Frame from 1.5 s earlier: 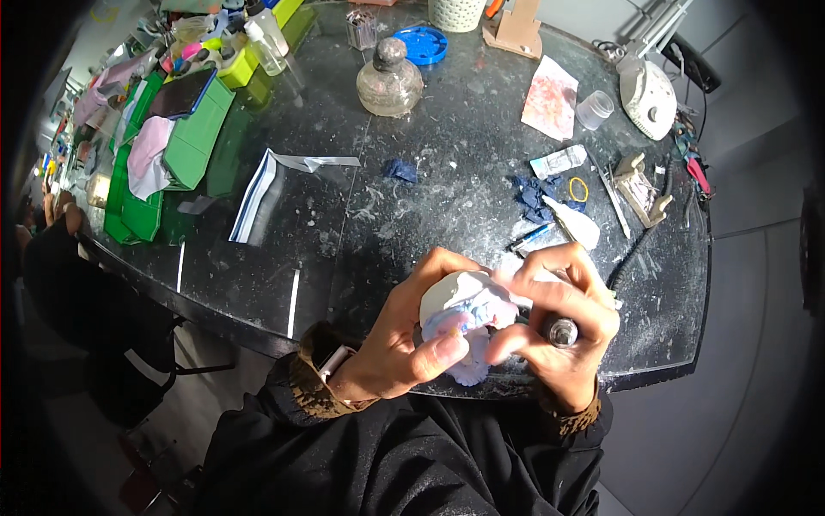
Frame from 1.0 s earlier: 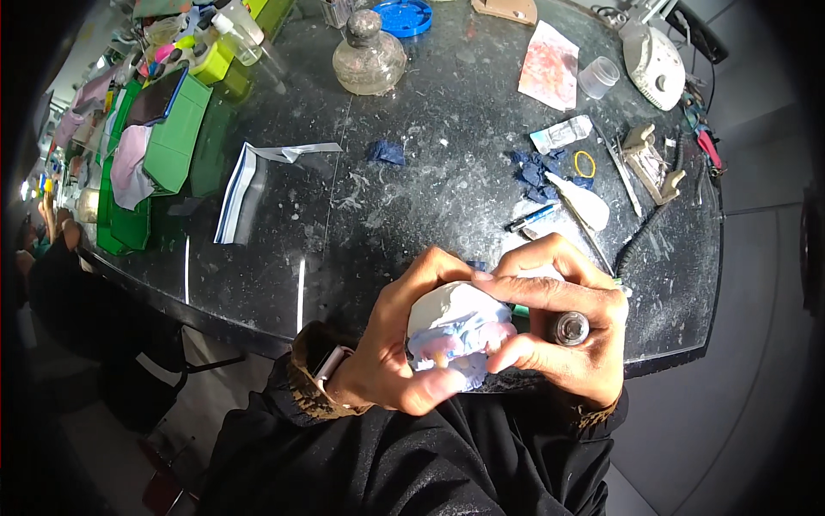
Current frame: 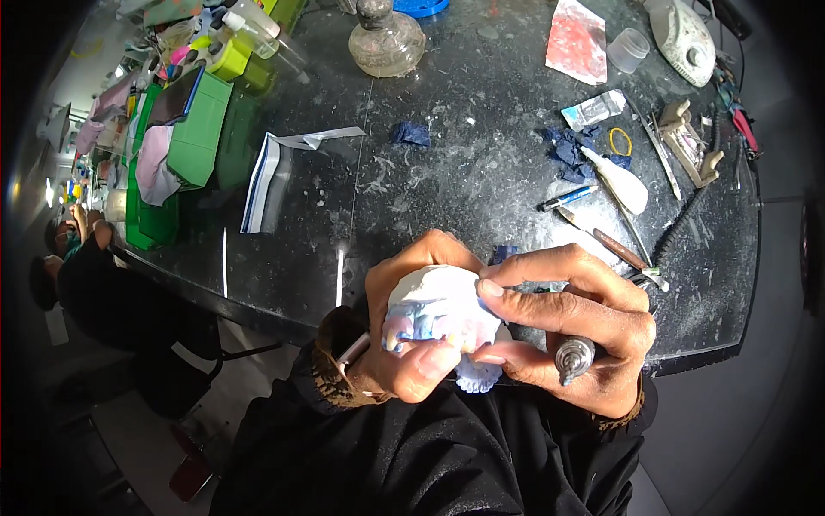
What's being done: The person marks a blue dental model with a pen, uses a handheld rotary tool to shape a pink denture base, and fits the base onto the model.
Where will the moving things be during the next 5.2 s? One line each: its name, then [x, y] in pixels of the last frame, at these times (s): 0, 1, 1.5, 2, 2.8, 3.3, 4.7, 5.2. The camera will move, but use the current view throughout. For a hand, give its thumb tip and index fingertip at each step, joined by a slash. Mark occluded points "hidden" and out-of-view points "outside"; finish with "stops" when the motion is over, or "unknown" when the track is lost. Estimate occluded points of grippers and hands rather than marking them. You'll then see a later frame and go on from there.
blue and white dental model on hinged articulator: [443, 313] [453, 281] [455, 281] [451, 287] [424, 319] [437, 305] [482, 301] [482, 301]
pink partial denture base: [445, 333] [451, 283] [455, 281] [451, 298] [424, 349] [434, 332] [475, 366] [488, 367]
handheld rotary tool: [574, 353] [569, 323] [569, 326] [567, 340] [555, 377] [555, 388] [554, 350] [555, 358]
left hand: [450, 345]/[471, 284] [454, 290]/[482, 269] [458, 283]/[479, 252] [459, 302]/[472, 267] [424, 365]/[454, 282] [441, 352]/[466, 270] [465, 395]/[483, 329] [479, 402]/[487, 344]
right hand: [476, 374]/[487, 294] [477, 327]/[498, 256] [476, 316]/[501, 244] [479, 340]/[499, 260] [470, 368]/[477, 305] [475, 332]/[478, 306] [472, 358]/[570, 325] [477, 368]/[571, 325]

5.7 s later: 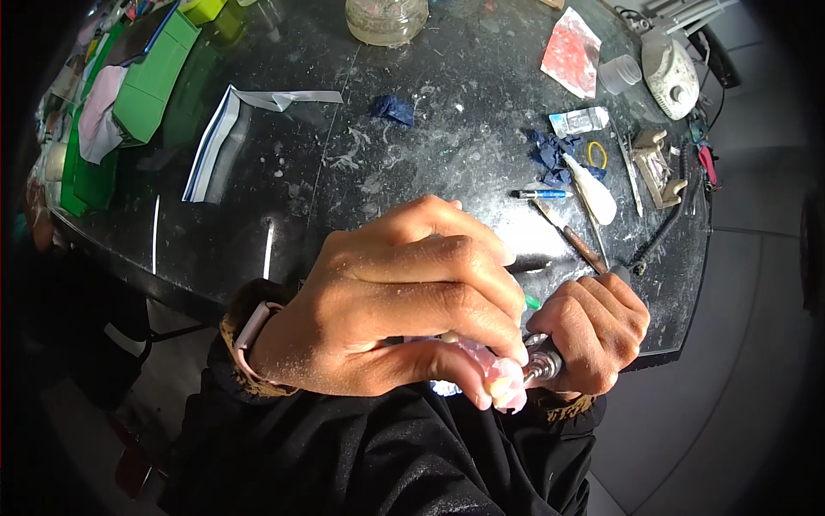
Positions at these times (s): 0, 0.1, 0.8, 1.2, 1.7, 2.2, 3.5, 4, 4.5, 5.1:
handheld rotary tool: [544, 361] [543, 362] [543, 366] [544, 368] [543, 371] [542, 369] [540, 371] [539, 373] [582, 364] [596, 394]
left hand: [492, 426]/[504, 351] [491, 428]/[505, 351] [489, 431]/[503, 359] [490, 431]/[503, 359] [489, 427]/[499, 361] [490, 429]/[501, 363] [487, 427]/[495, 368] [487, 420]/[493, 368] [481, 415]/[490, 364] [494, 411]/[501, 350]
right hand: [473, 356]/[554, 325] [473, 358]/[553, 326] [494, 340]/[557, 332] [498, 340]/[555, 331] [502, 341]/[552, 332] [494, 346]/[551, 331] [526, 356]/[548, 330] [507, 353]/[547, 331] [487, 403]/[516, 367] [513, 379]/[547, 361]

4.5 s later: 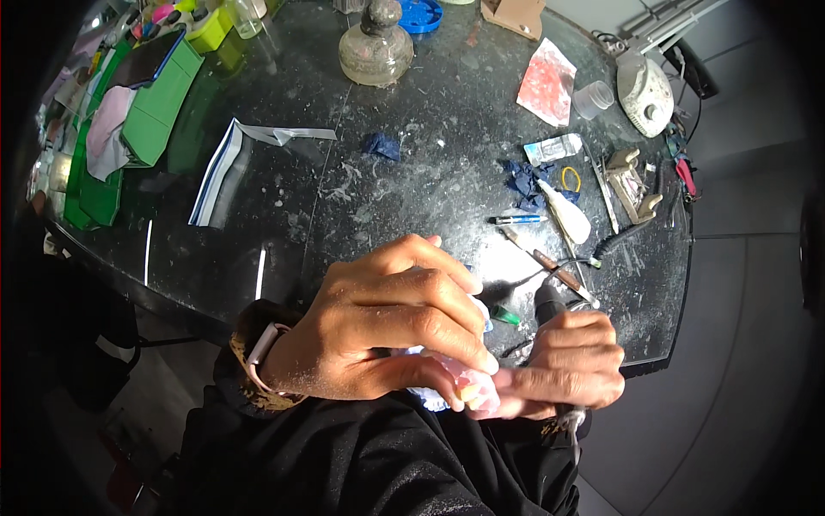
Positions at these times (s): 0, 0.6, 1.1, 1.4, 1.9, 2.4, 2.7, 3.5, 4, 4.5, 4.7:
blue and white dental model on hinged articulator: [438, 361] [438, 361] [442, 337] [445, 330] [446, 340] [454, 350] [453, 360] [432, 350] [429, 357] [434, 373] [438, 376]
pink partial denture base: [472, 388] [484, 378] [446, 345] [452, 337] [454, 361] [463, 370] [464, 384] [444, 368] [445, 379] [446, 405] [451, 408]
handheld rotary tool: [563, 374] [578, 401] [538, 400] [536, 393] [548, 392] [563, 395] [559, 378] [549, 378] [552, 384] [561, 393] [567, 395]
left hand: [471, 419]/[479, 373] [483, 416]/[488, 361] [399, 408]/[481, 261] [389, 328]/[471, 290] [450, 397]/[453, 289] [445, 398]/[453, 308] [446, 403]/[445, 312] [461, 382]/[440, 300] [462, 388]/[439, 313] [454, 411]/[454, 332] [471, 423]/[457, 337]
right hand: [477, 411]/[502, 377] [501, 390]/[530, 371] [475, 346]/[493, 316] [478, 337]/[499, 306] [487, 353]/[501, 331] [470, 397]/[508, 325] [471, 416]/[488, 320] [470, 397]/[483, 317] [478, 402]/[484, 336] [479, 422]/[487, 358] [481, 407]/[493, 368]

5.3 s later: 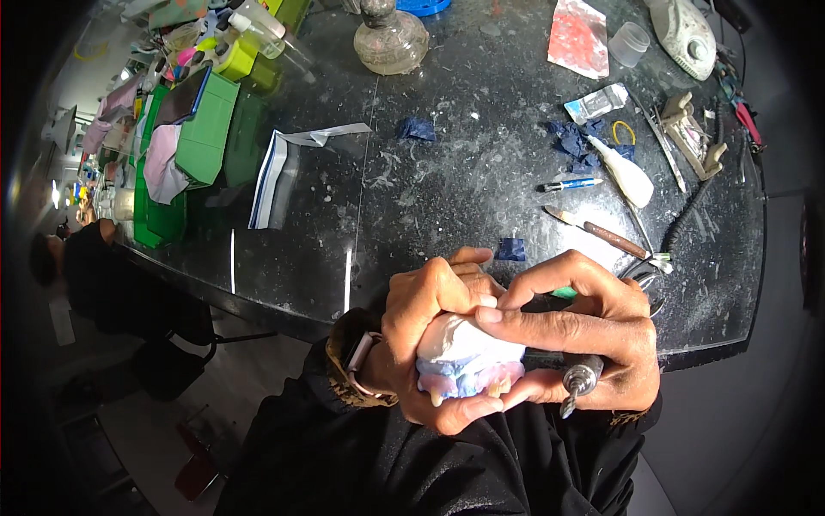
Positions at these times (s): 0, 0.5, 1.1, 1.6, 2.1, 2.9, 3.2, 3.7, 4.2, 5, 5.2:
blue and white dental model on hinged articulator: [469, 352] [469, 346] [477, 348] [476, 349] [474, 348] [472, 342] [481, 319] [487, 319] [486, 331] [474, 305] [480, 303]
pink partial denture base: [470, 382] [473, 375] [482, 374] [479, 378] [478, 376] [476, 367] [493, 338] [505, 337] [506, 351] [492, 297] [496, 282]
handheld rotary tool: [583, 375] [584, 363] [595, 366] [591, 368] [589, 365] [584, 362] [596, 342] [598, 332] [604, 341] [595, 297] [594, 283]
left hand: [488, 396]/[476, 306] [455, 412]/[475, 300] [458, 400]/[464, 302] [485, 395]/[475, 303] [457, 412]/[472, 303] [450, 398]/[471, 288] [473, 351]/[473, 268] [487, 351]/[485, 270] [482, 372]/[488, 274] [517, 339]/[473, 235] [509, 316]/[500, 253]
right hand: [498, 422]/[490, 322] [498, 417]/[491, 313] [499, 417]/[496, 311] [500, 420]/[493, 314] [500, 417]/[493, 313] [497, 410]/[494, 312] [513, 393]/[507, 281] [523, 391]/[517, 276] [526, 399]/[516, 291] [520, 335]/[510, 246] [528, 303]/[508, 246]

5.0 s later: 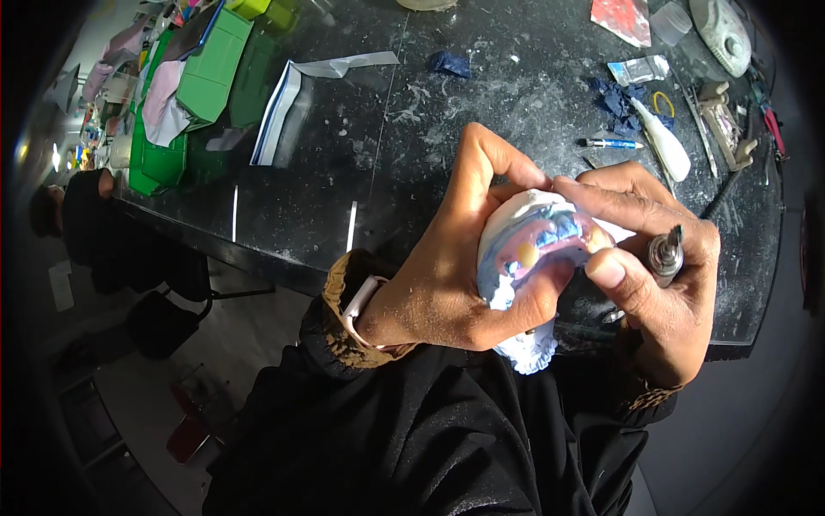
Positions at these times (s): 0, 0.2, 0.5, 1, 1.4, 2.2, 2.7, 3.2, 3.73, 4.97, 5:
blue and white dental model on hinged articulator: [528, 252] [528, 253] [534, 256] [528, 241] [521, 235] [528, 244] stops
pink partial denture base: [548, 245] [549, 231] [563, 234] [586, 198] [612, 227] [621, 348] [614, 354] [611, 360] [612, 355] [633, 344] [633, 341]
handheld rotary tool: [665, 255] [660, 242] [666, 236] [686, 243] [688, 252] [673, 327] [663, 326] [652, 334] [652, 331] [724, 348] [726, 345]
left hand: [569, 299]/[526, 175] [556, 273]/[551, 201] [559, 270]/[541, 184] [565, 249]/[527, 166] [558, 293]/[541, 138] [600, 376]/[620, 300] [594, 362]/[613, 309] [594, 375]/[616, 321] [591, 363]/[621, 316] [586, 438]/[661, 207] [588, 439]/[665, 204]
right hand: [587, 290]/[570, 190] [594, 254]/[565, 190] [606, 242]/[573, 200] [622, 225]/[614, 176] [628, 233]/[619, 211] [580, 376]/[690, 299] [579, 375]/[701, 308] [579, 365]/[700, 313] [583, 351]/[708, 324] [667, 320]/[691, 304] [661, 317]/[691, 298]

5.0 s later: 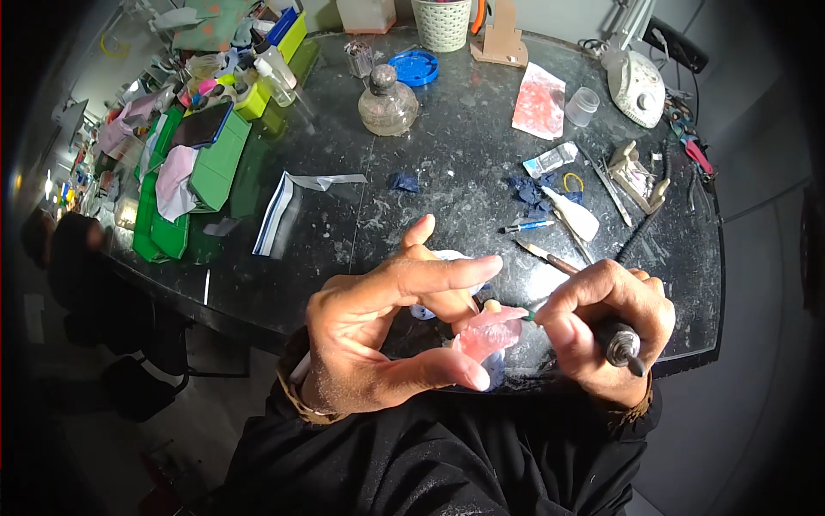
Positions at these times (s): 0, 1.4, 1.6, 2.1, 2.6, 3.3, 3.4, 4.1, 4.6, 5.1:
pink partial denture base: [487, 333] [318, 249] [321, 246] [412, 256] [405, 285] [440, 288] [437, 287] [443, 303] [451, 289] [493, 291]
handheld rotary tool: [619, 343] [644, 175] stops
small square of dark blue articulating paper: hidden hidden hidden [514, 301] [470, 300] [447, 298] [445, 297] [432, 303] [438, 295] [444, 287]
left hand: [486, 398]/[491, 265] [302, 261]/[317, 229] [312, 266]/[319, 229] [390, 298]/[375, 213] [371, 337]/[340, 260] [416, 327]/[397, 255] [418, 324]/[395, 251] [415, 329]/[391, 240] [438, 313]/[402, 230] [402, 301]/[416, 264]
right hand: [526, 328]/[544, 313] [491, 289]/[493, 276] [502, 282]/[505, 272] [508, 301]/[546, 252] [464, 302]/[510, 245] [446, 313]/[501, 214] [454, 309]/[517, 209] [449, 309]/[550, 228] [477, 305]/[530, 244] [483, 289]/[502, 262]

